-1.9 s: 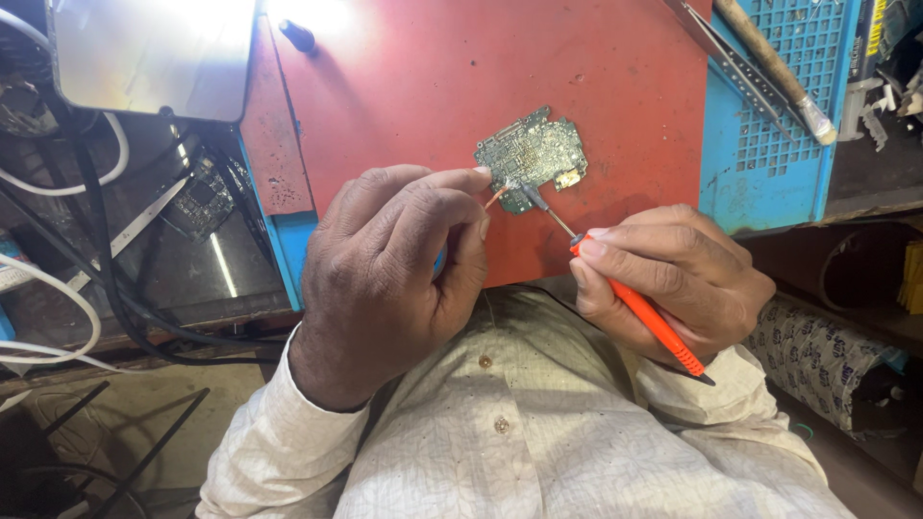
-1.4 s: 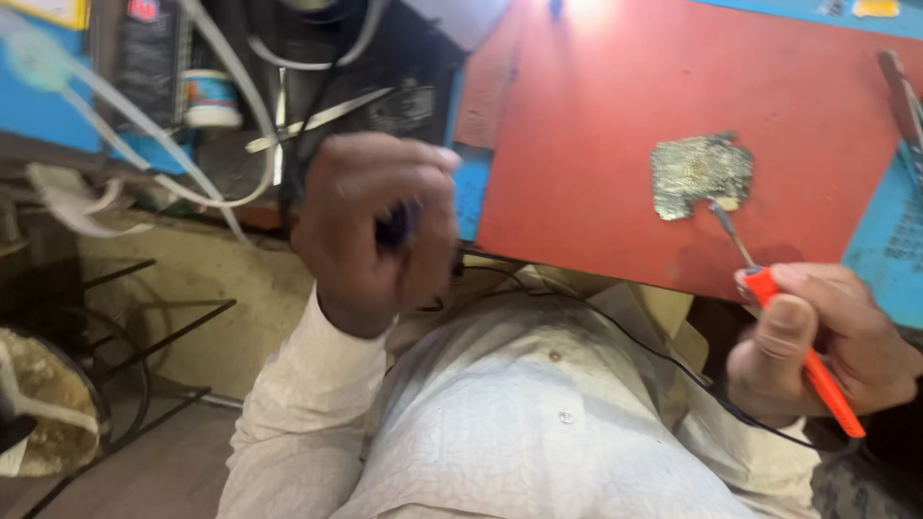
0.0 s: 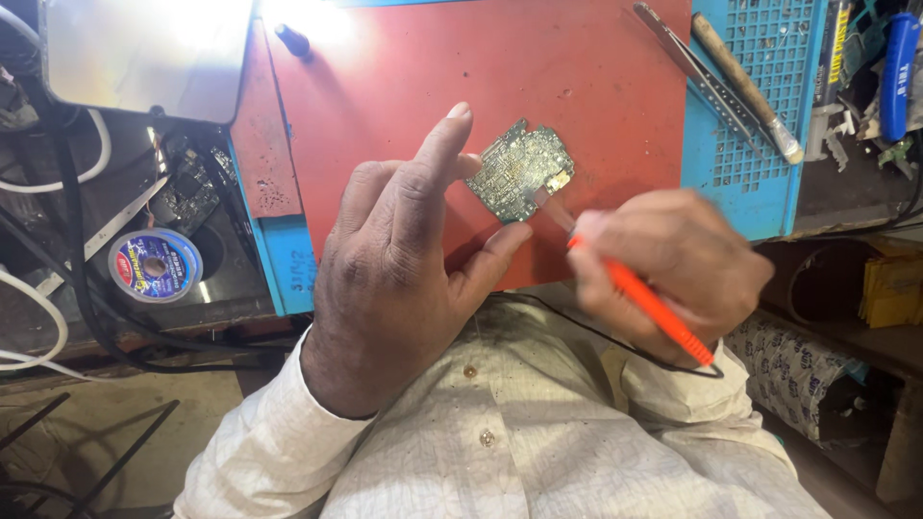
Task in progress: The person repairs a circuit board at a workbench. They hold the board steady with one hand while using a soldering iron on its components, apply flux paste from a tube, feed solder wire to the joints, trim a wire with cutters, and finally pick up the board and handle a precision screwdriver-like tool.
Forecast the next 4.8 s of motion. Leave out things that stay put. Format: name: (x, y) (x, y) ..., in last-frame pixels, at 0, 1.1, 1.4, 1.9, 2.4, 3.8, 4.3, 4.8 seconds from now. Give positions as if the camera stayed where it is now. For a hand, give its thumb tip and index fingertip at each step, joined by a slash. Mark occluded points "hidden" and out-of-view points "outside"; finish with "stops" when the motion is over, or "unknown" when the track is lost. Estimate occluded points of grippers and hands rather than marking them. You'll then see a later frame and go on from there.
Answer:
small green circuit board: (519, 170) (513, 155) (512, 156) (540, 206) (506, 217) (476, 182) (471, 181) (465, 179)
orange soldering iron: (620, 274) (596, 251) (605, 228) (716, 270) (625, 307) (580, 267) (568, 264) (568, 262)
left hand: (523, 236)/(457, 101) (517, 222)/(450, 86) (518, 224)/(447, 90) (505, 259)/(542, 102) (511, 285)/(437, 116) (489, 252)/(392, 76) (484, 253)/(384, 74) (486, 252)/(374, 69)
right hand: (585, 254)/(592, 234) (549, 227)/(560, 211) (572, 216)/(586, 190) (750, 247)/(705, 230) (572, 284)/(586, 265) (538, 262)/(538, 231) (527, 258)/(528, 227) (531, 256)/(533, 230)

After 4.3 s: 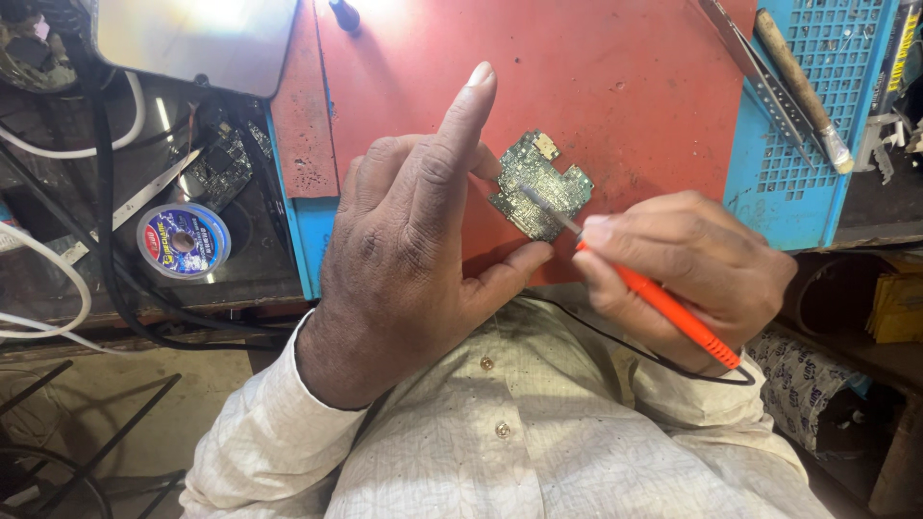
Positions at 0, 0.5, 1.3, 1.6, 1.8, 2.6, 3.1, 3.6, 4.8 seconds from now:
small green circuit board: (539, 186) (536, 184) (529, 181) stops
orange soldering iron: (630, 277) (627, 274) (626, 271) (624, 262) (621, 257) (625, 249) (629, 244) (616, 247) (620, 249)
left hand: (542, 260)/(477, 72) (544, 259)/(469, 67) (541, 255)/(419, 51) (538, 253)/(430, 88) (537, 252)/(436, 117) (533, 246)/(443, 160) (530, 241)/(455, 154) stops
right hand: (583, 267)/(592, 237) (585, 265)/(592, 239) (581, 262)/(585, 251) (557, 243)/(569, 214) (537, 232)/(548, 203) (577, 233)/(594, 205) (573, 227)/(592, 202) (563, 243)/(571, 239) (553, 235)/(563, 212)

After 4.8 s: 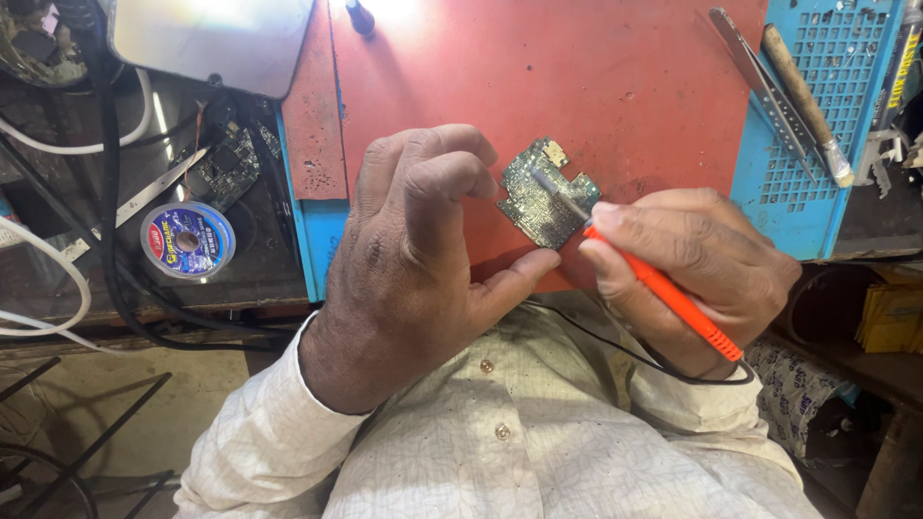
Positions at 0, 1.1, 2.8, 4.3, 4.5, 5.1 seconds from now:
small green circuit board: (547, 193) (578, 210) (567, 291) (578, 303) (573, 303) (567, 266)
orange soldering iron: (637, 268) (682, 278) hidden outside outside (898, 17)
left hand: (547, 258)/(484, 170) (561, 265)/(506, 192) (540, 336)/(513, 278) (558, 350)/(531, 277) (551, 352)/(528, 279) (548, 317)/(519, 238)
right hand: (570, 252)/(582, 231) (653, 275)/(680, 250) outside outside outside outside

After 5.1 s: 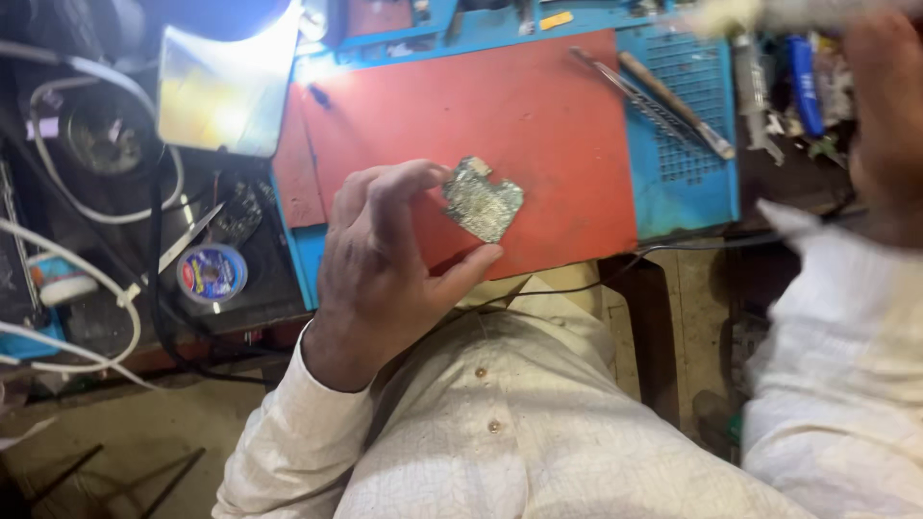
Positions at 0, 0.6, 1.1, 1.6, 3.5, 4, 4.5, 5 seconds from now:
small green circuit board: (482, 200) (484, 184) (480, 183) (480, 182) (468, 219) (470, 219) (479, 210) (486, 189)
orange soldering iron: outside (665, 146) (657, 152) (657, 147) hidden hidden hidden (582, 253)
Relife flux syringe: (793, 14) (572, 178) (567, 181) (564, 177) hidden hidden hidden hidden
left hand: (485, 253)/(430, 171) (485, 231)/(423, 149) (481, 229)/(416, 144) (481, 230)/(414, 147) (485, 273)/(433, 198) (490, 275)/(439, 198) (486, 260)/(436, 188) (487, 234)/(433, 158)
right hand: (804, 68)/(844, 50) (614, 168)/(655, 172) (608, 170)/(644, 183) (603, 166)/(638, 183) unknown

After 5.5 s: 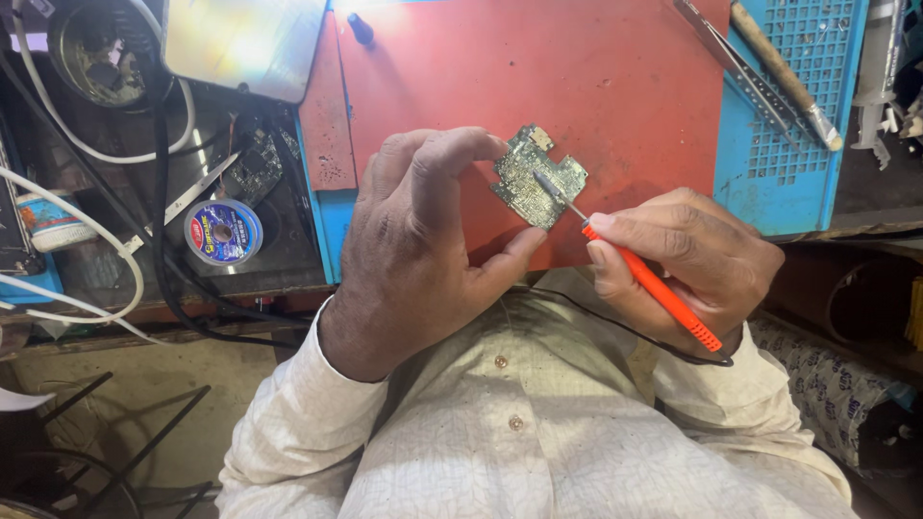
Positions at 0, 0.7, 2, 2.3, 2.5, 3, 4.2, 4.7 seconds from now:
small green circuit board: (538, 177) (515, 198) stops
orange soldering iron: (629, 261) (669, 294) (196, 366) (152, 368) (168, 355) (187, 333) (166, 246) (170, 229)
metal precision blade tool: hidden hidden hidden hidden (837, 252) (563, 311) (260, 310) (263, 297)
left hand: (530, 235)/(488, 141) (596, 348)/(565, 272) (323, 358)/(259, 395) (285, 336)/(226, 371) (285, 321)/(233, 361) (291, 306)/(235, 332) (225, 252)/(164, 247) (225, 234)/(167, 219)
right hand: (590, 243)/(602, 220) (620, 311)/(650, 282) unknown

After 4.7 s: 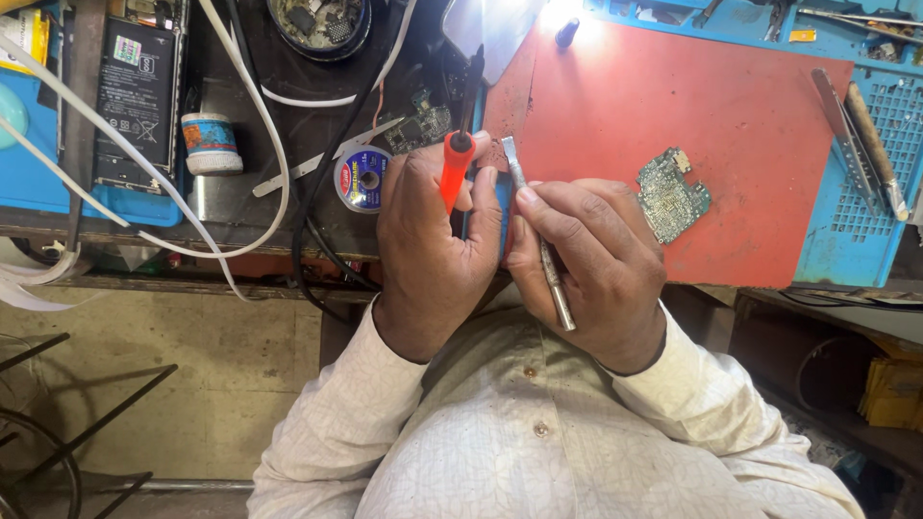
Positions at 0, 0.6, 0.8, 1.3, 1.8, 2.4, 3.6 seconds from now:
metal precision blade tool: (539, 235) (549, 241) (549, 244) (552, 242) (568, 249) (551, 231) (557, 223)
left hand: (493, 175)/(475, 147) (494, 174)/(474, 142) (495, 175)/(475, 137) (493, 171)/(475, 136) (498, 171)/(479, 137) (499, 173)/(479, 149) (507, 171)/(487, 133)
right hand: (520, 221)/(523, 195) (531, 226)/(533, 202) (534, 226)/(536, 203) (533, 232)/(540, 217) (543, 238)/(550, 223) (534, 232)/(539, 212) (546, 222)/(549, 198)

